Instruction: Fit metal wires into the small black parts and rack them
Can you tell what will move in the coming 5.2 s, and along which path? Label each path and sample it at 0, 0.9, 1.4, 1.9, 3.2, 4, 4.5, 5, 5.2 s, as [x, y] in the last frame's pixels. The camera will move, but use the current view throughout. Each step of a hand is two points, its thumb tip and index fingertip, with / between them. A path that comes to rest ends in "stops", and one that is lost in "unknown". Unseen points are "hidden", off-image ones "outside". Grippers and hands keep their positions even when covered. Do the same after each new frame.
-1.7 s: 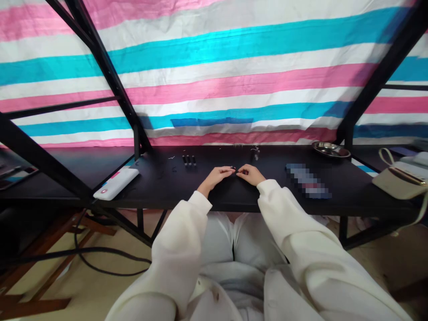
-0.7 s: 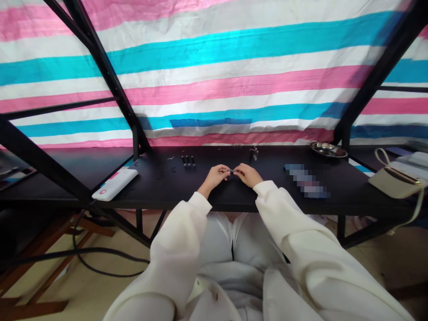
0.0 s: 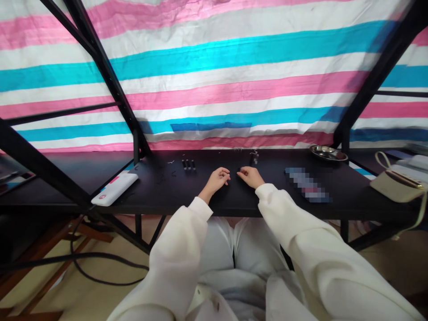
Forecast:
small black part with metal tip: [239, 172] [253, 161] [256, 162] stops
small black part with metal tip: [193, 165] [193, 165] [193, 165] [193, 165] [193, 161] [208, 166] [231, 172] [232, 168] [232, 168]
left hand: [230, 176]/[229, 174] [230, 177]/[229, 175] [229, 178]/[229, 176] [229, 177]/[229, 176] [195, 163]/[191, 158] [208, 161]/[208, 162] [229, 171]/[227, 169] [223, 166]/[221, 167] [227, 169]/[225, 169]
right hand: [239, 173]/[241, 176] [252, 164]/[252, 165] [254, 165]/[257, 167] [254, 166]/[257, 165] [239, 171]/[238, 173] [239, 171]/[239, 172] [235, 170]/[236, 169] [239, 166]/[240, 168] [238, 167]/[239, 168]

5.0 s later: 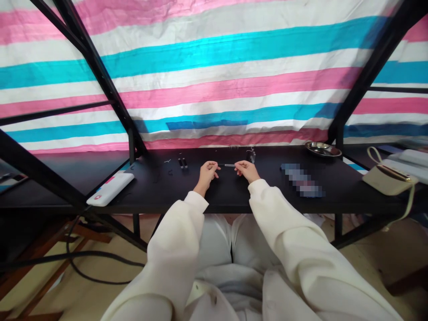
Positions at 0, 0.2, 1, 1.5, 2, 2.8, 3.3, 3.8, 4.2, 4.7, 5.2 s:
small black part with metal tip: [228, 166] [227, 166] [226, 169] [231, 171] [250, 160] stops
left hand: [219, 164]/[217, 165] [223, 167]/[221, 167] [227, 170]/[225, 170] [225, 169]/[225, 168] [225, 169]/[225, 169] [225, 170]/[226, 170] [225, 170]/[226, 171] [217, 166]/[218, 167] [223, 172]/[224, 172] [188, 161]/[182, 153] [188, 160]/[187, 159]
right hand: [235, 164]/[236, 165] [234, 165]/[235, 165] [228, 174]/[228, 174] [231, 170]/[233, 172] [247, 163]/[248, 164] [251, 165]/[252, 166] [251, 166]/[254, 166] [249, 168]/[249, 170] [234, 173]/[235, 176] stops

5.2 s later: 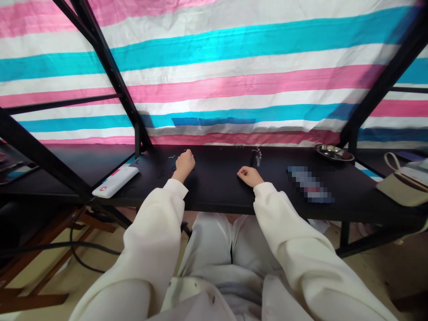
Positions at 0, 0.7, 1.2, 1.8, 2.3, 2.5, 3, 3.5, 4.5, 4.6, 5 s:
small black part with metal tip: hidden [196, 163] [232, 166] [238, 169] [239, 171] [237, 168] [239, 169] [238, 169] [238, 171] [240, 170] [256, 163]
left hand: [192, 156]/[192, 156] [196, 168]/[198, 166] [231, 160]/[231, 162] [236, 167]/[235, 166] [235, 166]/[234, 169] [232, 165]/[232, 169] [235, 167]/[234, 170] [233, 164]/[232, 171] [239, 170]/[236, 171] stops
right hand: [239, 174]/[239, 176] [239, 174]/[240, 176] [239, 165]/[238, 166] [243, 163]/[243, 165] [243, 165]/[243, 168] [243, 165]/[243, 167] [243, 166]/[244, 168] [242, 166]/[243, 168] [236, 176]/[237, 176] [239, 173]/[240, 173] [254, 166]/[255, 166]

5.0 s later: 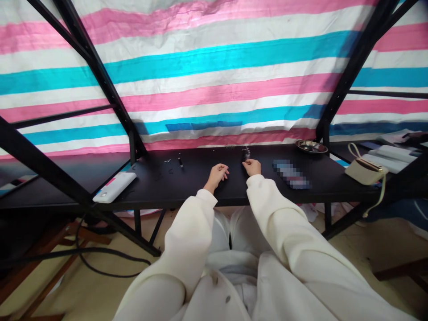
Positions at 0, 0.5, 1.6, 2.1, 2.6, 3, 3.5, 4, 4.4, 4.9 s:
small black part with metal tip: [181, 162] [181, 162] [181, 162] [181, 162] [179, 160] [199, 161] [231, 168] stops
left hand: [228, 167]/[227, 169] [227, 168]/[227, 169] [228, 168]/[227, 170] [211, 163]/[201, 153] [189, 161]/[172, 155] [200, 158]/[200, 157] [231, 163]/[230, 165] [231, 164]/[229, 165] [229, 162]/[227, 167] [228, 161]/[226, 168]
right hand: [243, 163]/[244, 163] [243, 164]/[244, 164] [245, 165]/[248, 166] [250, 162]/[252, 160] [249, 163]/[249, 160] [249, 160]/[249, 158] [231, 165]/[232, 165] [234, 161]/[236, 165] stops

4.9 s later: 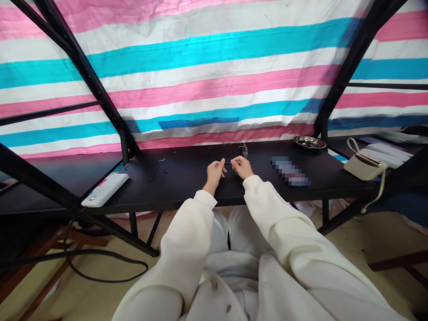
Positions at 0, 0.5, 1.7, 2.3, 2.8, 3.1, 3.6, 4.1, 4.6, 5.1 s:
small black part with metal tip: [227, 164] [226, 164] [237, 163] [242, 160] [244, 161] [245, 161] [242, 160] [242, 160] [240, 160] [223, 159]
left hand: [225, 159]/[224, 167] [219, 158]/[219, 167] [225, 161]/[224, 165] [223, 164]/[223, 165] [224, 164]/[224, 166] [224, 164]/[224, 166] [224, 165]/[224, 167] [231, 170]/[232, 162] [239, 165]/[240, 161] [222, 161]/[221, 162]
right hand: [231, 160]/[233, 163] [228, 164]/[230, 165] [235, 166]/[236, 167] [241, 164]/[241, 165] [244, 164]/[246, 165] [244, 166]/[247, 166] [259, 163]/[261, 161] [251, 166]/[250, 163] [247, 166]/[248, 164] [245, 164]/[247, 164]

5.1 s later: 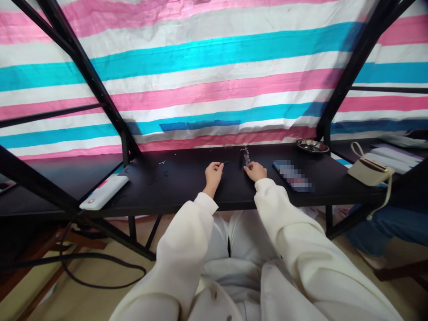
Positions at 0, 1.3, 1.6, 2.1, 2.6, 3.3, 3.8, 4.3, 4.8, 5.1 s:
small black part with metal tip: [223, 163] [230, 167] [230, 167] [228, 167] [206, 161] [172, 165] stops
left hand: [223, 165]/[222, 166] [228, 167]/[228, 167] [228, 167]/[228, 168] [231, 168]/[229, 168] [211, 165]/[209, 166] [178, 171]/[174, 171] [185, 178]/[181, 174] [239, 175]/[241, 162] [238, 168]/[237, 165] [225, 169]/[224, 168]
right hand: [246, 168]/[248, 169] [236, 170]/[231, 164] [235, 172]/[231, 161] [232, 172]/[229, 164] [230, 175]/[227, 166] [234, 172]/[230, 168] [249, 169]/[249, 167] [244, 168]/[249, 164] [245, 167]/[247, 165] [245, 167]/[246, 167]

